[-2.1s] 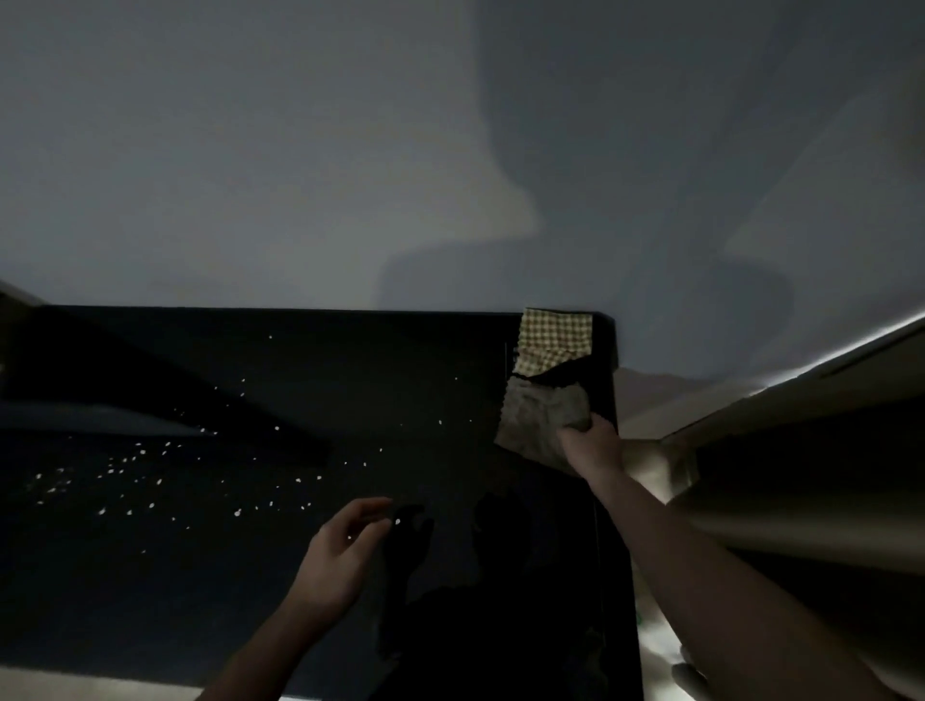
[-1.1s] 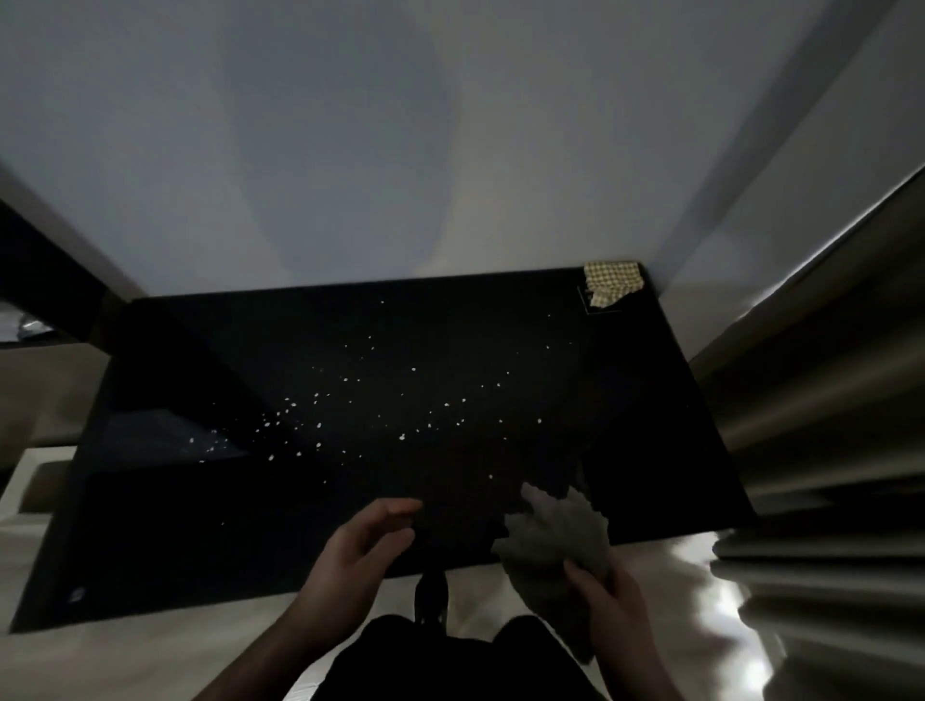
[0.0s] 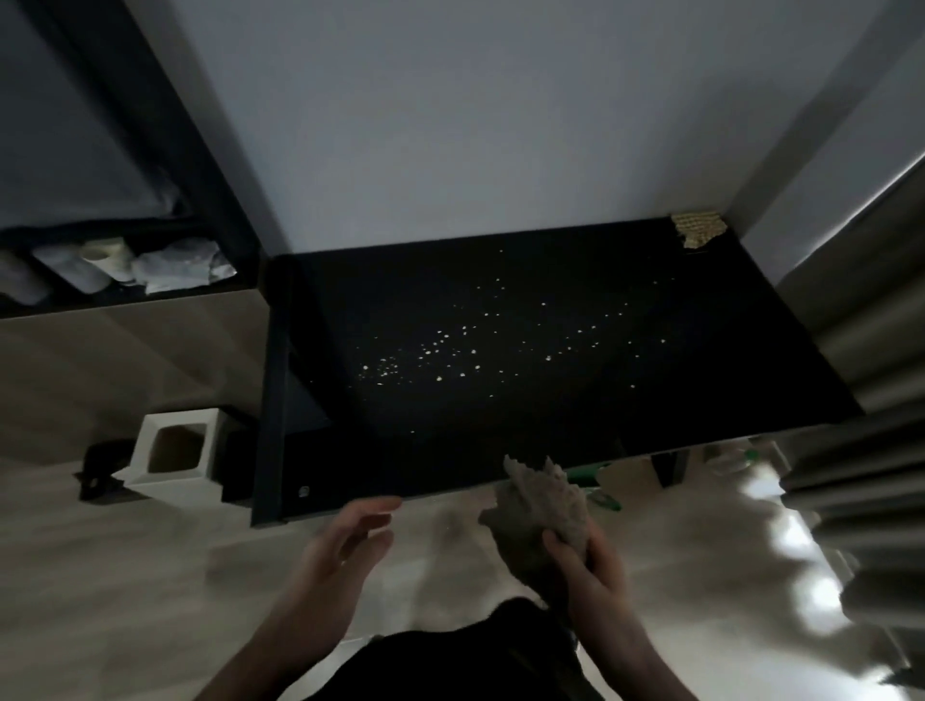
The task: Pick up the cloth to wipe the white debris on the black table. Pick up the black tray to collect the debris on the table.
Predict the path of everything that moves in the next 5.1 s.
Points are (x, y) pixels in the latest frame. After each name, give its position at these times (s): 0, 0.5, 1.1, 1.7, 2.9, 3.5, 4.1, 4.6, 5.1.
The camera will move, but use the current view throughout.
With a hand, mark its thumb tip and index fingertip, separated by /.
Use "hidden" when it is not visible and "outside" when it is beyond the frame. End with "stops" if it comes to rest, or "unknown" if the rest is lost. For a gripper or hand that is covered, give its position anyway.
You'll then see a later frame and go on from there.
gray cleaning cloth: (538, 520) (416, 443) (286, 344) (283, 359) (271, 391) (326, 457) (377, 359) (341, 440) (357, 396)
black square tray: (240, 465) (240, 465) (240, 465) (240, 465) (206, 471) (181, 520) (204, 574) (224, 622) (265, 620)
left hand: (384, 540)/(405, 511) (271, 471)/(284, 450) (181, 418)/(192, 408) (224, 475)/(208, 480) (158, 491)/(157, 499) (108, 556)/(103, 562) unknown
right hand: (528, 528)/(528, 516) (422, 453)/(414, 430) (287, 355)/(283, 338) (249, 383)/(279, 345) (242, 413)/(273, 385) (329, 438)/(335, 435) (346, 390)/(373, 355) (329, 468)/(336, 435) (359, 413)/(359, 386)

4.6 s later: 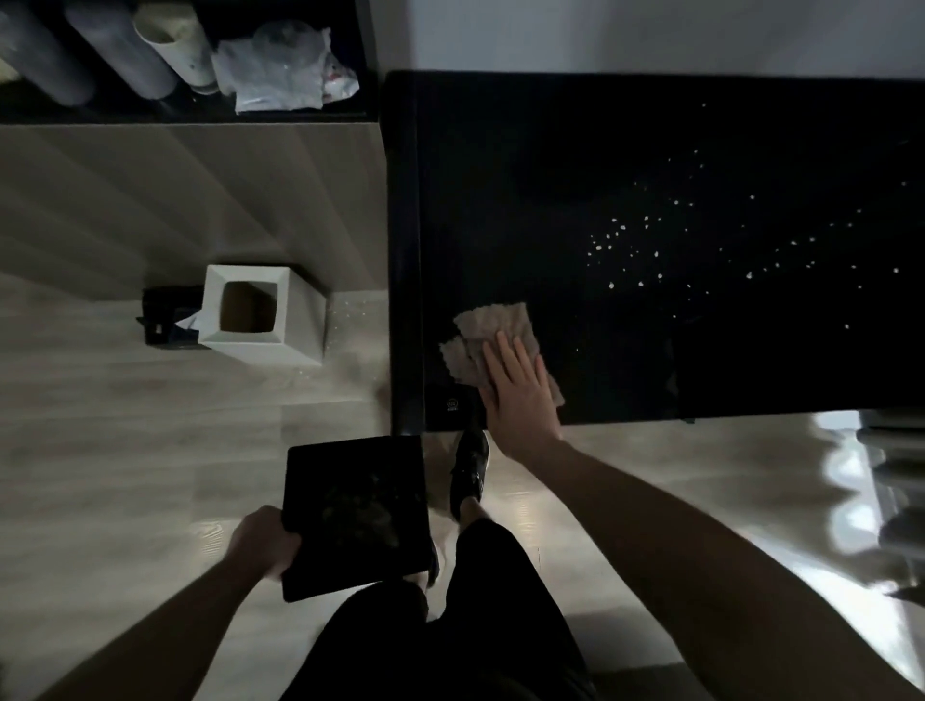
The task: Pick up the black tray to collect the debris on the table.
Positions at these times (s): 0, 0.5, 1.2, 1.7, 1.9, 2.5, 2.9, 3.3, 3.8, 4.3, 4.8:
gray cleaning cloth: (497, 351) (527, 301) (497, 490) (615, 294) (591, 333) (510, 316) (477, 378) (545, 442) (652, 231) (617, 206) (583, 443)
black square tray: (357, 515) (414, 529) (493, 509) (519, 496) (527, 490) (524, 489) (502, 496) (500, 505) (535, 489) (578, 474) (597, 495)
left hand: (290, 542)/(282, 548) (345, 553)/(345, 558) (430, 534)/(433, 541) (446, 526)/(454, 536) (455, 524)/(462, 531) (463, 530)/(462, 540) (436, 534)/(442, 539) (430, 532)/(433, 544) (470, 528)/(473, 539) (513, 516)/(523, 520) (536, 520)/(541, 527)
right hand: (485, 383)/(489, 343) (529, 324)/(528, 288) (529, 501)/(496, 474) (629, 321)/(621, 288) (590, 367)/(573, 335) (538, 342)/(520, 311) (491, 408)/(461, 385) (577, 466)/(558, 434) (672, 252)/(659, 224) (613, 238)/(606, 205) (611, 452)/(582, 437)

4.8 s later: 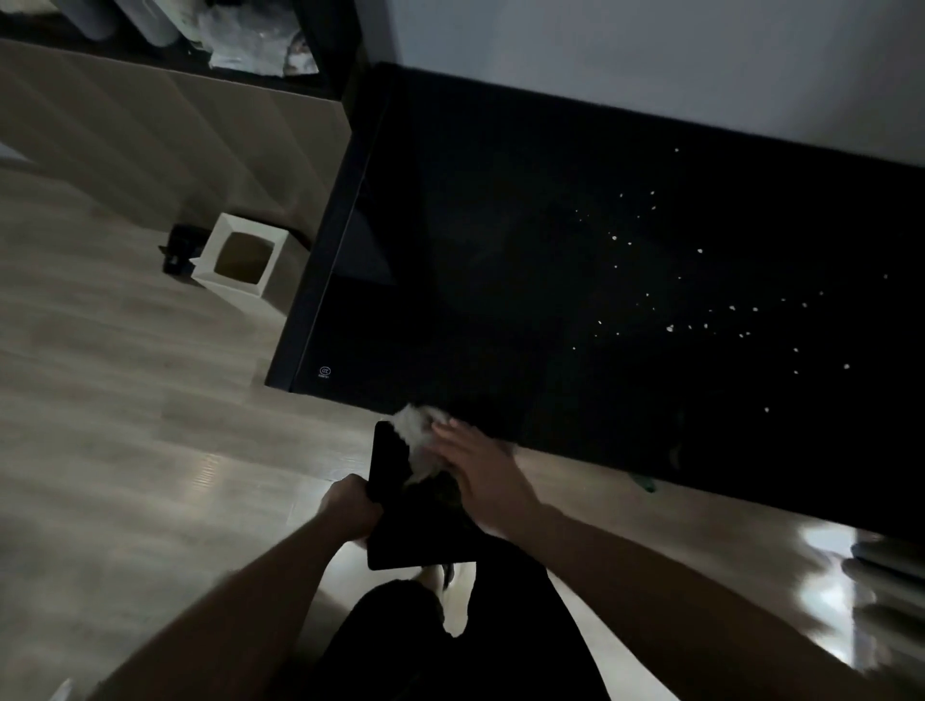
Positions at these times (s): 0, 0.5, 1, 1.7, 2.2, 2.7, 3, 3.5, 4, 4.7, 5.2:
gray cleaning cloth: (428, 442) (605, 309) (600, 314) (556, 416) (648, 233) (628, 207) (559, 323) (491, 430) (638, 201) (553, 250) (496, 455)
black square tray: (431, 499) (450, 502) (451, 497) (447, 494) (441, 491) (456, 482) (464, 478) (459, 497) (465, 484) (475, 474) (462, 492)
left hand: (374, 507)/(368, 513) (384, 515)/(380, 520) (388, 509)/(385, 515) (386, 513)/(382, 523) (379, 508)/(374, 517) (394, 497)/(388, 504) (400, 499)/(400, 503) (397, 512)/(393, 519) (398, 506)/(396, 511) (417, 501)/(414, 510) (413, 504)/(410, 514)
right hand: (453, 460)/(429, 436) (620, 339)/(609, 307) (594, 349)/(594, 315) (575, 450)/(562, 410) (656, 265)/(653, 224) (618, 238)/(620, 200) (567, 362)/(552, 324) (524, 454)/(498, 419) (643, 226)/(632, 184) (562, 288)/(542, 258) (526, 481)/(496, 452)

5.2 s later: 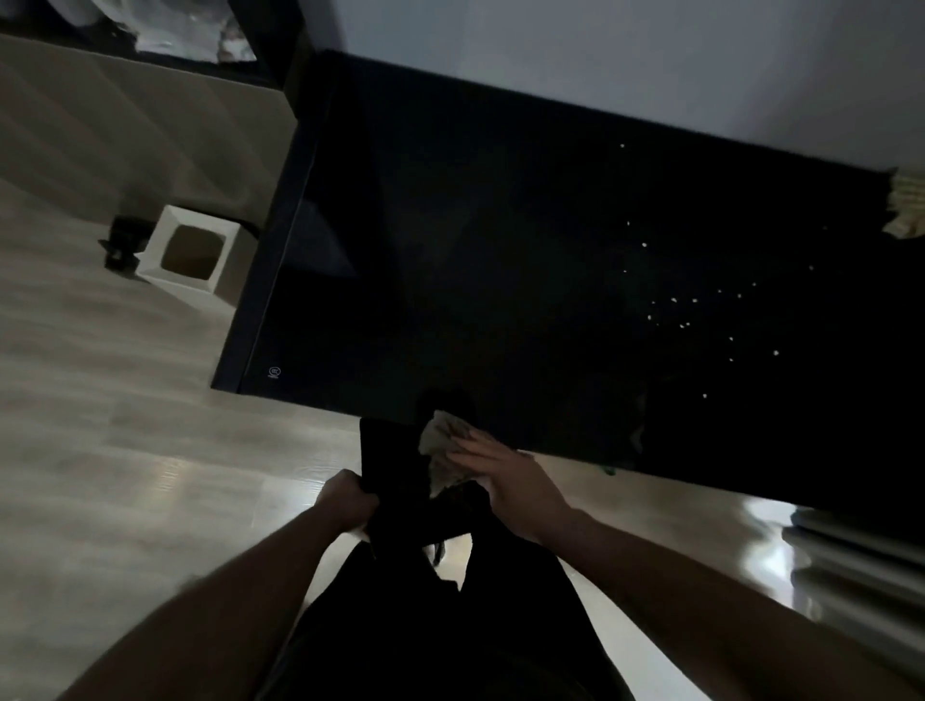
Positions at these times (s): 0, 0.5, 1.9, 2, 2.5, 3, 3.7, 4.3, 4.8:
gray cleaning cloth: (449, 449) (600, 263) (594, 320) (572, 359) (584, 459) (809, 334) (641, 482) (766, 274) (689, 322)
black square tray: (419, 487) (441, 487) (516, 500) (519, 503) (532, 518) (578, 519) (607, 525) stops
left hand: (370, 501)/(367, 511) (375, 512)/(376, 521) (455, 509)/(455, 513) (458, 512)/(458, 517) (473, 526)/(474, 536) (514, 535)/(517, 547) (554, 543)/(558, 553) stops
right hand: (479, 474)/(449, 447) (617, 295)/(603, 260) (589, 353)/(585, 319) (580, 390)/(570, 359) (609, 482)/(589, 454) (810, 354)/(803, 330) (665, 504)/(632, 481) (780, 302)/(771, 268) (693, 356)/(678, 322)

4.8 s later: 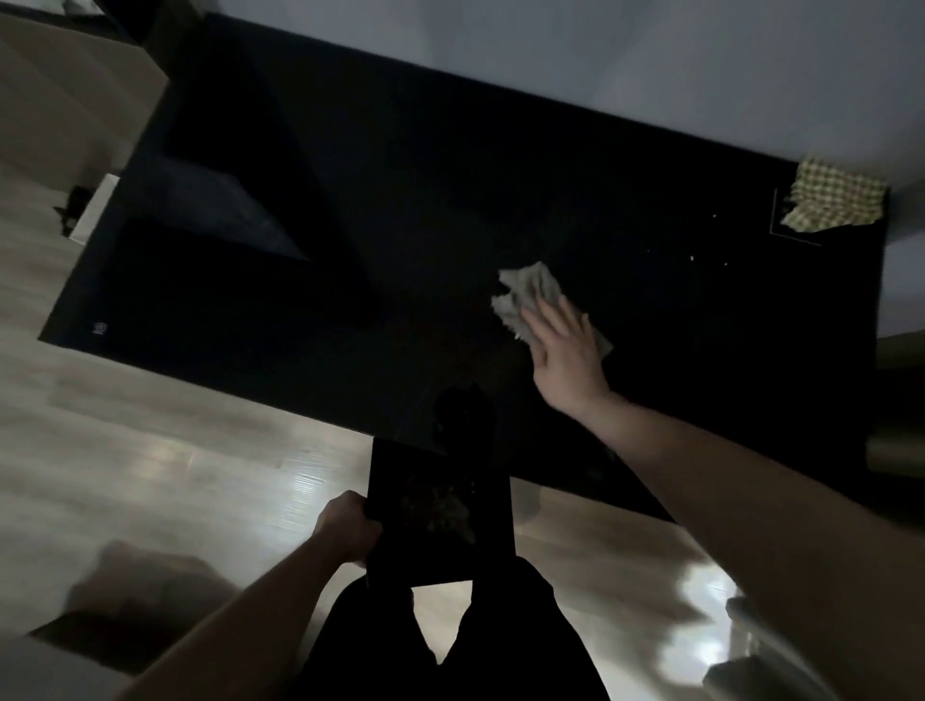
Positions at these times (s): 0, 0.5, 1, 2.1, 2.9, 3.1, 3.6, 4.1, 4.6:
gray cleaning cloth: (536, 305) (442, 460) (642, 258) (468, 451) (685, 362) (737, 317) (731, 204) (596, 274) (545, 510)
black square tray: (441, 513) (426, 519) (438, 512) (449, 509) (471, 528) (481, 529) (490, 533) (498, 536) (523, 553)
left hand: (370, 526)/(368, 535) (366, 523)/(359, 529) (370, 519)/(366, 526) (394, 518)/(393, 525) (394, 537)/(393, 547) (405, 544)/(404, 556) unknown
right hand: (538, 342)/(526, 305) (467, 486)/(442, 459) (653, 290)/(646, 259) (487, 475)/(460, 452) (689, 395)/(691, 363) (732, 338)/(739, 313) (711, 229)/(727, 195) (604, 309)/(587, 276) (570, 521)/(538, 506)

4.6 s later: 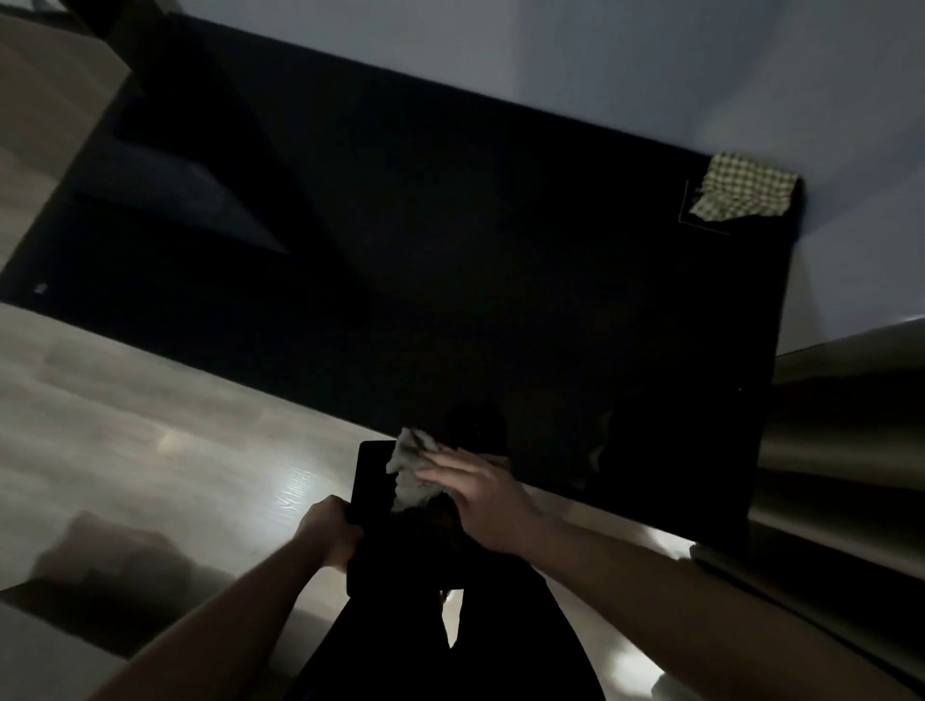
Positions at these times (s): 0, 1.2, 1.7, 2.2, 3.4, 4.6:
gray cleaning cloth: (422, 470) (519, 496) (695, 370) (551, 489) (527, 539) (545, 347)
black square tray: (419, 520) (434, 547) (473, 550) (508, 549) (521, 547) (489, 523)
left hand: (348, 537)/(348, 546) (364, 547)/(356, 559) (402, 552)/(398, 564) (439, 558)/(440, 569) (454, 559)/(454, 564) (425, 542)/(429, 548)
right hand: (441, 480)/(420, 468) (548, 519)/(525, 486) (697, 402)/(703, 363) (563, 524)/(541, 491) (557, 559)/(527, 529) (566, 385)/(546, 336)

